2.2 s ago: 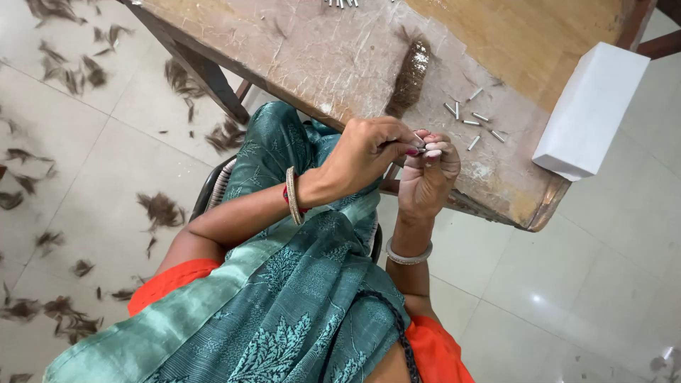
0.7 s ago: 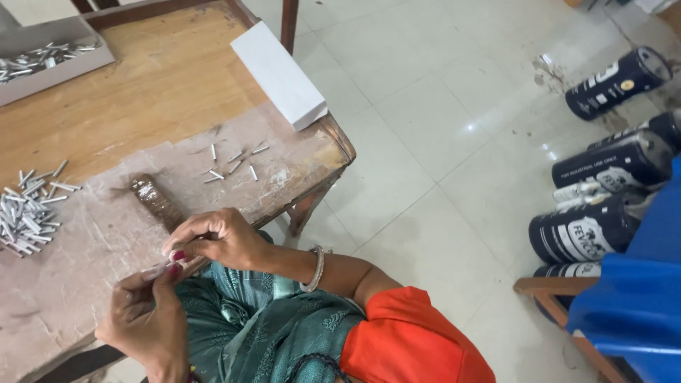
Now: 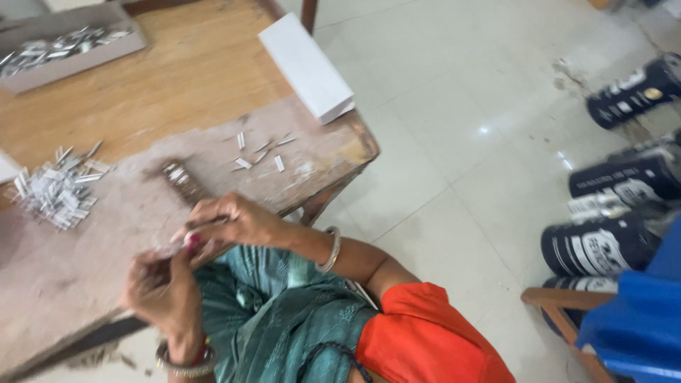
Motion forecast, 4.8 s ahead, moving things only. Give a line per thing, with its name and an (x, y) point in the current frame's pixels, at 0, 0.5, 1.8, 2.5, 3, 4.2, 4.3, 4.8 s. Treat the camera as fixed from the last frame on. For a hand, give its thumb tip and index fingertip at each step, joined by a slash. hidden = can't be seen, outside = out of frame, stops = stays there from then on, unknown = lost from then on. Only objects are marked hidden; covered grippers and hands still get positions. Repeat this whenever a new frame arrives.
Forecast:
small metal ferrule with bristles: (181, 245) (195, 213) (200, 224) (210, 248) (222, 251) (242, 160) stops
bundle of brown bristle hair: (184, 183) (184, 183) (184, 183) (184, 183) (184, 183) (184, 183) (159, 186) (153, 190)
left hand: (180, 244)/(175, 253) (183, 228)/(172, 228) (189, 238)/(188, 236) (208, 253)/(213, 248) (214, 257)/(222, 258) (117, 233)/(125, 188) (130, 232)/(134, 186) (113, 253)/(110, 210)
right hand: (198, 239)/(182, 230) (177, 233)/(152, 202) (204, 211)/(184, 223) (219, 242)/(212, 237) (242, 242)/(226, 248) (231, 186)/(204, 162) (226, 189)/(200, 165) (226, 229)/(225, 230)

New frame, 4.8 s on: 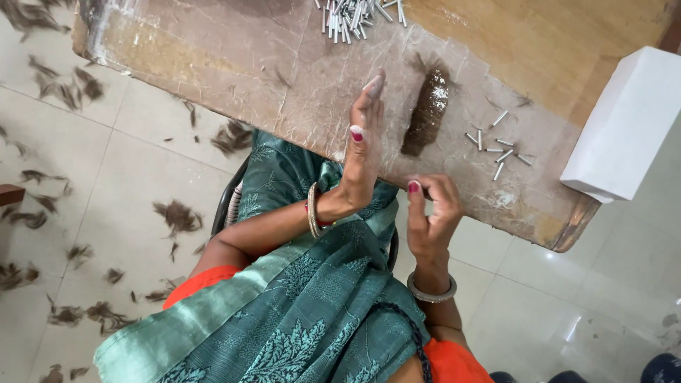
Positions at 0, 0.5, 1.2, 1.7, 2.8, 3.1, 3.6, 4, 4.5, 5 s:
bundle of brown bristle hair: (428, 110) (428, 110) (419, 99) (416, 105) (422, 112) stops
small tuft of brown bristles: hidden hidden hidden (414, 139) (430, 143) (425, 139) (431, 136) (495, 153) (503, 159) (462, 146)
left hand: (357, 133)/(372, 82) (346, 132)/(366, 78) (401, 141)/(404, 100) (401, 146)/(408, 132) (423, 149)/(425, 143) (419, 138)/(418, 131) (424, 130)/(431, 136) (478, 142)/(477, 145) outside (431, 169)/(457, 153)
right hand: (415, 184)/(410, 180) (424, 164)/(433, 152) (414, 138)/(421, 130) (417, 148)/(421, 138) (451, 144)/(448, 133) (434, 140)/(436, 129) (424, 146)/(437, 136) (508, 150)/(504, 155) (507, 160)/(507, 156) (457, 155)/(458, 134)

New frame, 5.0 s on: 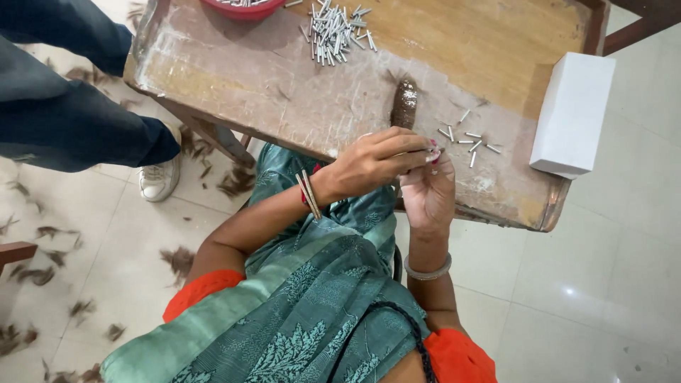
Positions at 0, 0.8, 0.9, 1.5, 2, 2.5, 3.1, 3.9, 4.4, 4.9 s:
small metal ferrule: (432, 150) (423, 155) (423, 155) (418, 152) (421, 158) (419, 160) (418, 157) (401, 142) (402, 144) (405, 146)
small tuft of brown bristles: (435, 154) (429, 154) (429, 153) (425, 153) (426, 157) (424, 159) (422, 160) (413, 145) (408, 147) (409, 150)
left hand: (410, 169)/(429, 151) (419, 145)/(419, 151) (419, 146)/(421, 153) (410, 154)/(414, 144) (406, 157)/(412, 150) (404, 156)/(409, 151) (400, 152)/(401, 147) (392, 139)/(388, 132) (395, 144)/(389, 138) (395, 143)/(394, 138)
right hand: (432, 162)/(431, 145) (424, 159)/(435, 148) (420, 157)/(430, 149) (438, 159)/(442, 157) (433, 165)/(435, 158) (428, 165)/(431, 161) (415, 159)/(418, 154) (401, 155)/(409, 121) (424, 148)/(410, 140) (425, 148)/(410, 142)

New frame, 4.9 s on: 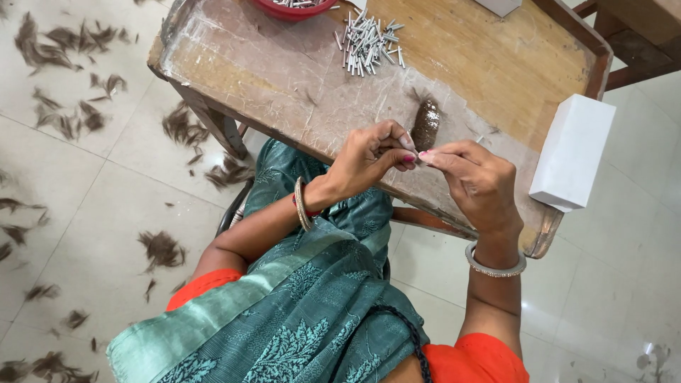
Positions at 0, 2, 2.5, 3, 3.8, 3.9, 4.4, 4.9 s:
small metal ferrule: (416, 156) hidden hidden hidden (489, 223) stops
bundle of brown bristle hair: (426, 123) (426, 123) (426, 123) (426, 123) (449, 177) (450, 177) (445, 178) (434, 164)

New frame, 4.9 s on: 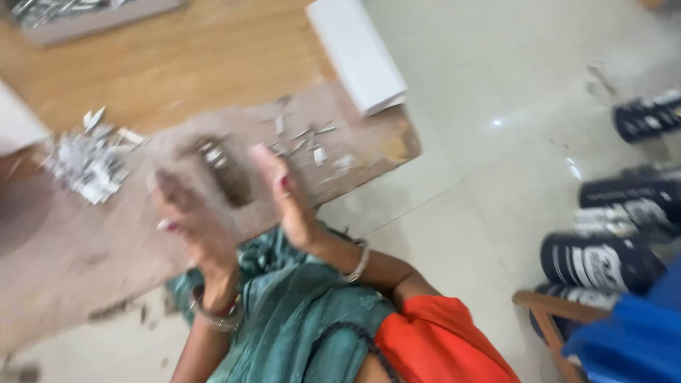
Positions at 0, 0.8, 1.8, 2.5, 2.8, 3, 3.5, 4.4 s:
small tuft of brown bristles: hidden hidden hidden (263, 203) (255, 214) (253, 225) (238, 227) (232, 226)
left hand: (165, 230)/(154, 181) (162, 242)/(144, 193) (233, 223)/(230, 203) (234, 221)/(225, 202) (252, 233)/(249, 212) (246, 238)/(243, 225) (225, 231)/(221, 231) (224, 226)/(226, 227)
right hand: (280, 179)/(259, 149) (262, 216)/(266, 208) (242, 211)/(246, 204) (266, 205)/(269, 200) (263, 217)/(263, 212) (262, 231)/(260, 227) (257, 233)/(245, 226) (244, 243)/(242, 227)

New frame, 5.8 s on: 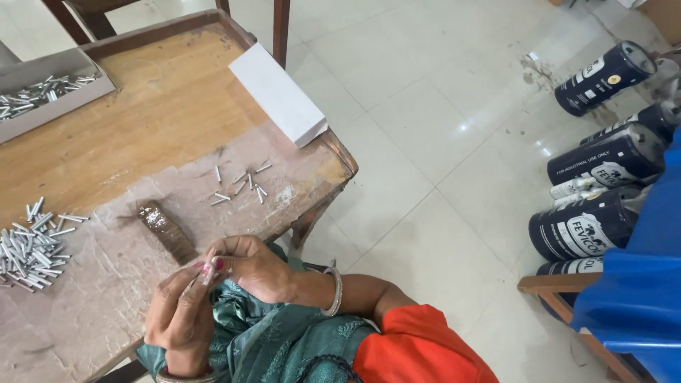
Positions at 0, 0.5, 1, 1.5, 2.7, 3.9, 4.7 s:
small metal ferrule: hidden hidden hidden hidden (219, 250) (198, 263) (194, 263)
small tuft of brown bristles: (211, 268) (228, 240) (212, 243) (226, 239) (221, 246) (203, 260) (200, 257)
left hand: (203, 271)/(202, 271) (211, 249)/(206, 244) (206, 246)/(212, 245) (69, 186)/(86, 190) (203, 267)/(199, 256) (183, 276)/(180, 273) (189, 266)/(177, 267)
right hand: (219, 258)/(214, 263) (232, 241)/(224, 238) (209, 247)/(207, 242) (229, 236)/(235, 234) (234, 237)/(234, 233) (202, 255)/(201, 253) (189, 276)/(176, 263)

